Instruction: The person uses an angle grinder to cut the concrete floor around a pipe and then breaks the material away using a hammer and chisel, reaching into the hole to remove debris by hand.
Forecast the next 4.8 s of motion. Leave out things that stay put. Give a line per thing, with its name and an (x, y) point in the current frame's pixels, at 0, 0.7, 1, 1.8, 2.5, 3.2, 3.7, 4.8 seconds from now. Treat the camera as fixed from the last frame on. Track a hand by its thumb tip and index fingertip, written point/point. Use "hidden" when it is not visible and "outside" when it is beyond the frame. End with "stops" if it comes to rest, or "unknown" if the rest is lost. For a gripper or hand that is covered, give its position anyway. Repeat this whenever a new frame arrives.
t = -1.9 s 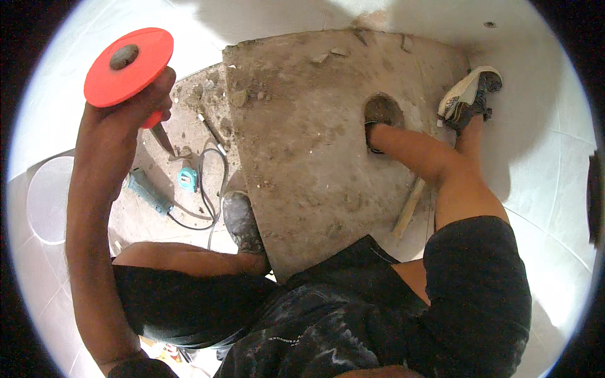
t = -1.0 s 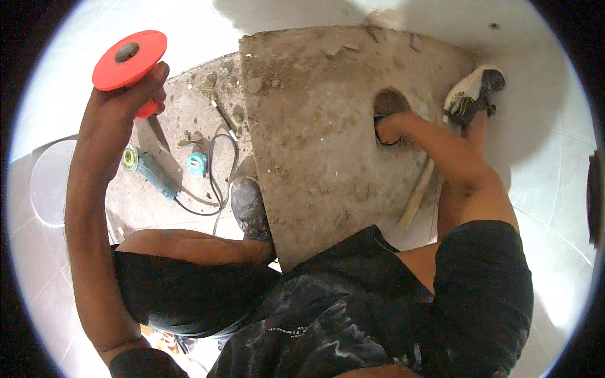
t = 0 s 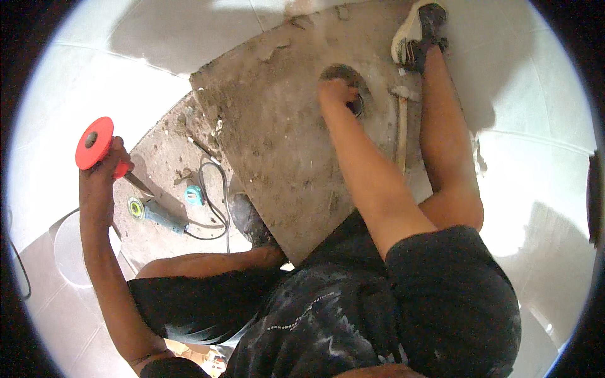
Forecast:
chisel with red hand guard: (108, 157) (105, 166) (108, 169) (118, 159) (118, 152) (122, 134) (116, 145) (120, 143)
flat concrete fragment: (266, 55) (266, 55) (266, 55) (266, 55) (213, 99) (209, 103) stops
left hand: (117, 142)/(119, 146) (112, 148)/(117, 153) (115, 156)/(118, 157) (125, 150)/(127, 156) (129, 145)/(130, 151) (136, 120)/(135, 131) (129, 131)/(130, 140) (134, 136)/(137, 136)
right hand: (325, 82)/(337, 82) (319, 81)/(322, 84) (322, 77)/(330, 82) (267, 98)/(283, 73) (241, 77)/(246, 61) (296, 158)/(301, 136) (329, 100)/(328, 91) (349, 85)/(351, 80)

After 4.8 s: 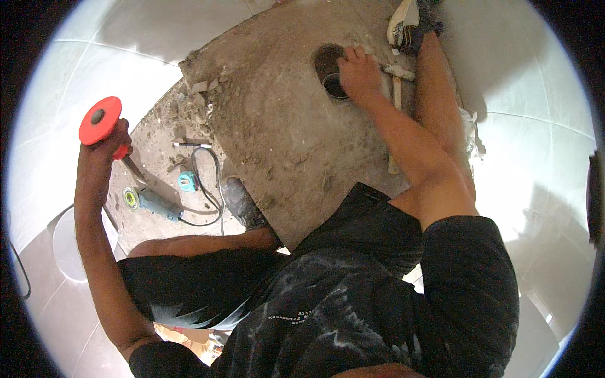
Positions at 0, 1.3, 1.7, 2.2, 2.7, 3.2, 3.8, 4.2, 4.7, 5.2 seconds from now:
chisel with red hand guard: (110, 134) (113, 112) (261, 26) (382, 100) (380, 93) (384, 91) (379, 88) (378, 89) (384, 89) (375, 91)
hammer with wooden handle: (397, 102) (397, 102) (405, 124) (442, 217) (431, 191) (426, 182) (423, 165) (418, 147) (431, 161) (416, 151)
left hand: (123, 126)/(125, 126) (131, 100)/(129, 102) (271, 49)/(275, 25) (381, 108)/(388, 90) (384, 103)/(387, 84) (390, 99)/(390, 84) (389, 97)/(386, 81) (386, 97)/(385, 82) (387, 98)/(388, 85) (384, 100)/(384, 87)
right hand: (339, 66)/(342, 62) (361, 101)/(379, 85) (388, 107)/(395, 107) (430, 186)/(430, 186) (420, 171)/(421, 172) (419, 168)/(419, 168) (425, 156)/(420, 150) (414, 144)/(410, 144) (415, 154)/(408, 161) (414, 145)/(406, 150)

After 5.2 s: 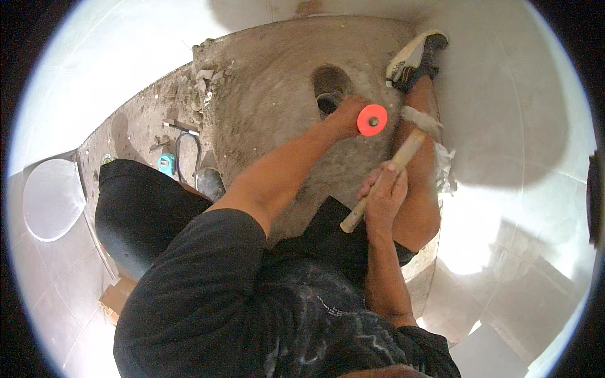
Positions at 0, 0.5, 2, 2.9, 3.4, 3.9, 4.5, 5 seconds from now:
chisel with red hand guard: (365, 117) (370, 112) (364, 103) (370, 96) (358, 88) (368, 100) (362, 93) (361, 98)
hammer with wooden handle: (394, 166) (401, 168) (420, 148) (438, 162) (384, 134) (410, 153) (394, 138) (402, 151)
left hand: (371, 128)/(374, 115) (377, 120)/(376, 109) (371, 111)/(368, 94) (380, 103)/(376, 90) (369, 97)/(366, 82) (371, 108)/(371, 95) (367, 99)/(366, 86) (366, 105)/(366, 87)
right hand: (392, 169)/(383, 173) (397, 164)/(389, 169) (394, 150)/(394, 156) (404, 159)/(400, 154) (378, 145)/(383, 147) (395, 147)/(393, 150) (380, 141)/(383, 147) (387, 153)/(387, 158)

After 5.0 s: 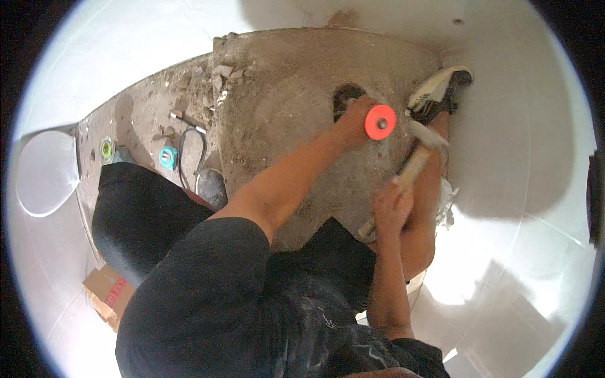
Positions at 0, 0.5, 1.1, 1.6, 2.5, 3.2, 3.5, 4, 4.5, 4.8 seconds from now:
chisel with red hand guard: (375, 118) (376, 118) (276, 106) (63, 144) (65, 142) (63, 148) (70, 135) (88, 115) (87, 122) (87, 124)
hammer with wooden handle: (407, 176) (395, 160) (395, 162) (390, 163) stops
left hand: (380, 126)/(382, 107) (386, 127)/(385, 109) outside (85, 119)/(75, 134) (91, 126)/(83, 132) (85, 128)/(84, 136) (96, 123)/(90, 130) (117, 111)/(102, 123) (118, 116)/(103, 125) (120, 117)/(110, 121)
right hand: (395, 179)/(393, 183) (387, 173)/(391, 174) (379, 165)/(392, 161) (337, 112)/(344, 108) (328, 93)/(336, 93) (327, 89)/(335, 87) (337, 86)/(342, 90) (314, 69)/(315, 70) (323, 102)/(326, 94) (327, 98)/(328, 96)

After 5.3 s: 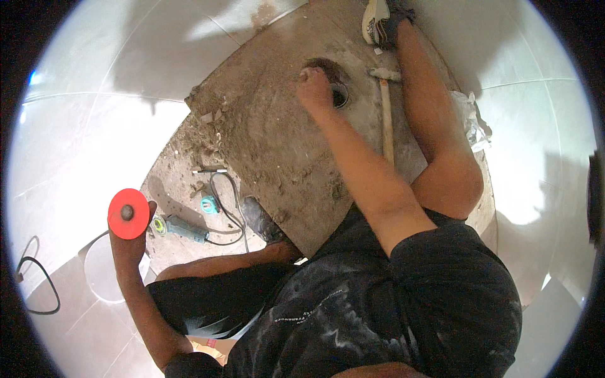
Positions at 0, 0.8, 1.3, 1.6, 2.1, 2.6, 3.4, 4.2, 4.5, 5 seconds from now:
chisel with red hand guard: (130, 215) (133, 214) (133, 216) (135, 217) (135, 212) (155, 171) (176, 140) (167, 148) (168, 150) (166, 160)
hammer with wooden handle: (387, 114) (387, 114) (387, 114) (387, 114) (387, 114) (389, 115) (354, 92) (346, 84) (347, 90) (350, 86)
left hand: (150, 205)/(142, 210) (154, 207)/(143, 214) (154, 214)/(146, 217) (156, 212)/(144, 217) (157, 210)/(146, 214) (175, 179)/(164, 165) (187, 157)/(177, 135) (178, 166)/(170, 144) (180, 168)/(173, 147) (177, 171)/(167, 155)
right hand: (294, 73)/(300, 75) (324, 91)/(313, 86) (310, 92)/(304, 85) (317, 85)/(315, 78) (317, 94)/(311, 85) (382, 129)/(394, 117) (363, 97)/(381, 98) (360, 97)/(378, 97) (359, 101)/(377, 100) (353, 95)/(371, 96)

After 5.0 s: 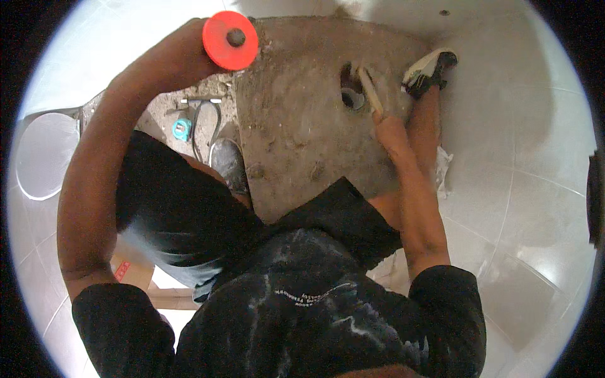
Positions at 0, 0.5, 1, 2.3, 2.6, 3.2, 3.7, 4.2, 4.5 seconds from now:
chisel with red hand guard: (229, 43) (210, 43) (185, 61) (171, 76) (169, 77) (185, 69) (180, 71) (179, 75) (166, 80)
hammer with wooden handle: (373, 99) (381, 107) (389, 135) stops
left hand: (231, 59)/(233, 40) (213, 62)/(215, 42) (195, 68)/(189, 57) (184, 92)/(179, 71) (174, 91)/(177, 68) (203, 87)/(192, 77) (194, 90)/(186, 78) (189, 94)/(183, 81) (179, 101)/(174, 86)
right hand: (372, 106)/(379, 115) (377, 126)/(383, 129) (363, 121)/(375, 111) (334, 84)/(338, 81) (330, 91)/(335, 80) (327, 62)/(331, 63) (333, 68)/(337, 73) (329, 76)/(329, 79) (340, 71)/(337, 74)

